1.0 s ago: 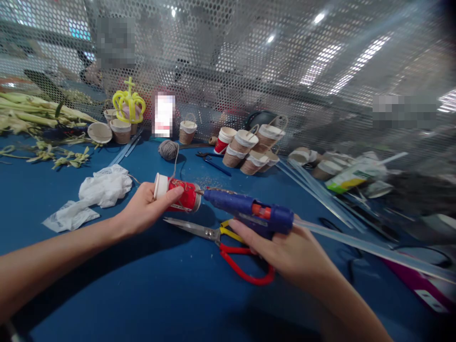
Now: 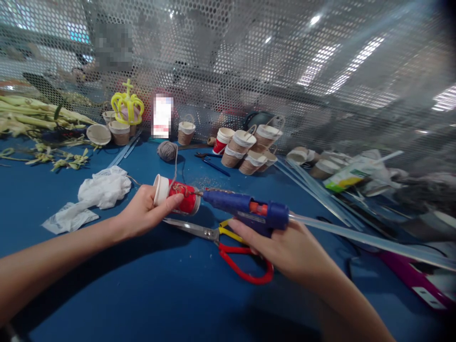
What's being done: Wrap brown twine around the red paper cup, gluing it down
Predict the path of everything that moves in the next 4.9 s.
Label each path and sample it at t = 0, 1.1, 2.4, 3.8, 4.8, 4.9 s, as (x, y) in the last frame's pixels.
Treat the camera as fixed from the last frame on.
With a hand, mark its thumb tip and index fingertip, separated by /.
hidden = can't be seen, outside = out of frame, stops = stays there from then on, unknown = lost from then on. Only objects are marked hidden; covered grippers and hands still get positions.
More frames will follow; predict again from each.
red paper cup: (177, 195) (177, 194) (179, 199) (175, 193) (185, 210) (185, 210)
blue hot glue gun: (248, 209) (250, 208) (248, 206) (238, 177) (239, 189) (239, 189)
brown twine: (175, 166) (175, 166) (175, 166) (175, 166) (177, 175) (181, 174)
left hand: (181, 197)/(182, 210) (183, 191)/(186, 204) (183, 199)/(181, 213) (179, 188)/(171, 205) (187, 207)/(175, 223) (188, 208)/(176, 223)
right hand: (232, 217)/(242, 234) (232, 223)/(251, 247) (232, 218)/(247, 239) (230, 181)/(234, 193) (172, 186)/(167, 193) (174, 182)/(172, 182)

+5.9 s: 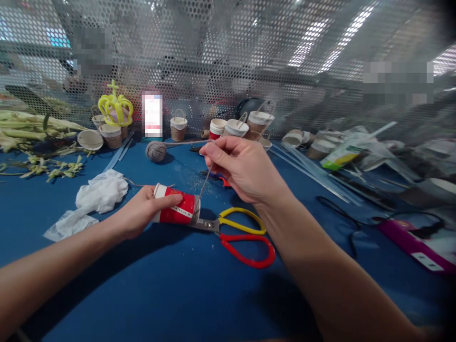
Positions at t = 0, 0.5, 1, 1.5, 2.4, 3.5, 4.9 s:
red paper cup: (177, 206) (181, 212) (181, 210) (181, 208) (176, 203) (172, 189) (180, 209)
brown twine: (208, 166) (206, 166) (204, 169) (196, 173) (184, 177) (200, 165) (161, 166)
left hand: (186, 198)/(184, 205) (189, 206)/(184, 213) (188, 207)/(183, 213) (187, 209)/(184, 217) (183, 201)/(179, 204) (177, 185)/(181, 185) (188, 198)/(186, 207)
right hand: (203, 147)/(205, 156) (199, 151)/(203, 159) (198, 157)/(201, 165) (192, 169)/(197, 177) (184, 180)/(192, 187) (198, 154)/(201, 167) (210, 192)/(190, 184)

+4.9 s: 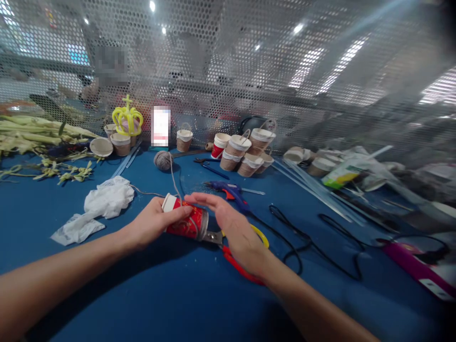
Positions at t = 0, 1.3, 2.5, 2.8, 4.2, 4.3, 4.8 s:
red paper cup: (185, 219) (179, 206) (177, 205) (177, 206) (181, 207) stops
blue hot glue gun: (229, 190) (241, 203) (238, 211) (238, 213) (242, 208) stops
left hand: (194, 209)/(191, 217) (186, 196)/(181, 207) (184, 194)/(186, 205) (183, 192)/(185, 202) (188, 203)/(187, 214) (189, 205)/(188, 215) (188, 207)/(190, 215)
right hand: (216, 204)/(196, 195) (229, 217)/(244, 234) (229, 221)/(231, 232) (231, 223)/(231, 235) (236, 219)/(245, 237) (235, 218)/(244, 235) (237, 218)/(252, 239)

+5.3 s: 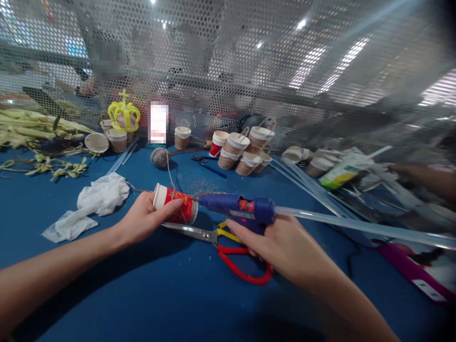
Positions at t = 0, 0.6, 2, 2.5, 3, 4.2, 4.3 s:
blue hot glue gun: (238, 207) (237, 212) (236, 217) (233, 222) (234, 221) (244, 183) (244, 182)
right hand: (233, 218)/(234, 228) (233, 221)/(230, 227) (234, 225)/(229, 234) (234, 228)/(228, 240) (232, 230)/(231, 242) (236, 195)/(238, 199) (237, 193)/(237, 198)

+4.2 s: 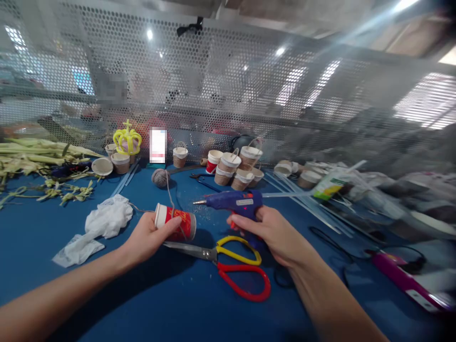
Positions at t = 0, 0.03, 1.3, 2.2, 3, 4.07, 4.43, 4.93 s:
red paper cup: (176, 222) (176, 221) (178, 220) (175, 226) (178, 232) (174, 225) (168, 213) (163, 204)
blue hot glue gun: (236, 203) (236, 202) (223, 200) hidden (228, 206) stops
brown twine: (169, 192) (169, 192) (169, 192) (192, 197) (196, 197) (183, 199) (179, 198) (189, 191)
left hand: (182, 218)/(184, 231) (182, 218)/(184, 230) (184, 223)/(178, 239) (181, 218)/(178, 228) (185, 229)/(180, 238) (180, 226)/(177, 233) (172, 205)/(171, 210) (169, 196)/(171, 197)
right hand: (229, 215)/(231, 218) (229, 214)/(231, 217) (224, 202)/(228, 205) (188, 187)/(188, 195) (192, 183)/(194, 192) (183, 198)/(186, 205) (179, 199)/(183, 208) (190, 189)/(195, 205)

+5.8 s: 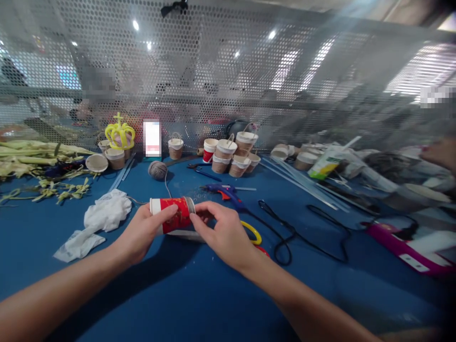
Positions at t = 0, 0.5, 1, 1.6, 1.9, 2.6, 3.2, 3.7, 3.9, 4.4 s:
red paper cup: (172, 213) (172, 215) (175, 211) (174, 213) (178, 219) (170, 212) (171, 212) (168, 207) (165, 207) (164, 204)
blue hot glue gun: (227, 192) (227, 192) (227, 192) (227, 192) (227, 192) (225, 190) (222, 188) (239, 188) (228, 204) (214, 211)
left hand: (180, 205)/(184, 206) (180, 205)/(184, 205) (179, 204)/(184, 212) (181, 208)/(182, 212) (187, 221)/(189, 224) (178, 202)/(177, 212) (177, 203)/(174, 215) (173, 194)/(169, 205) (170, 193)/(167, 203) (166, 189)/(168, 199)
right hand: (193, 215)/(192, 216) (193, 214)/(190, 217) (197, 203)/(197, 212) (209, 196)/(199, 197) (197, 217)/(179, 205) (233, 175)/(212, 176) (225, 194)/(229, 188) (219, 203)/(215, 205) (212, 218)/(213, 222) (211, 216)/(209, 222)

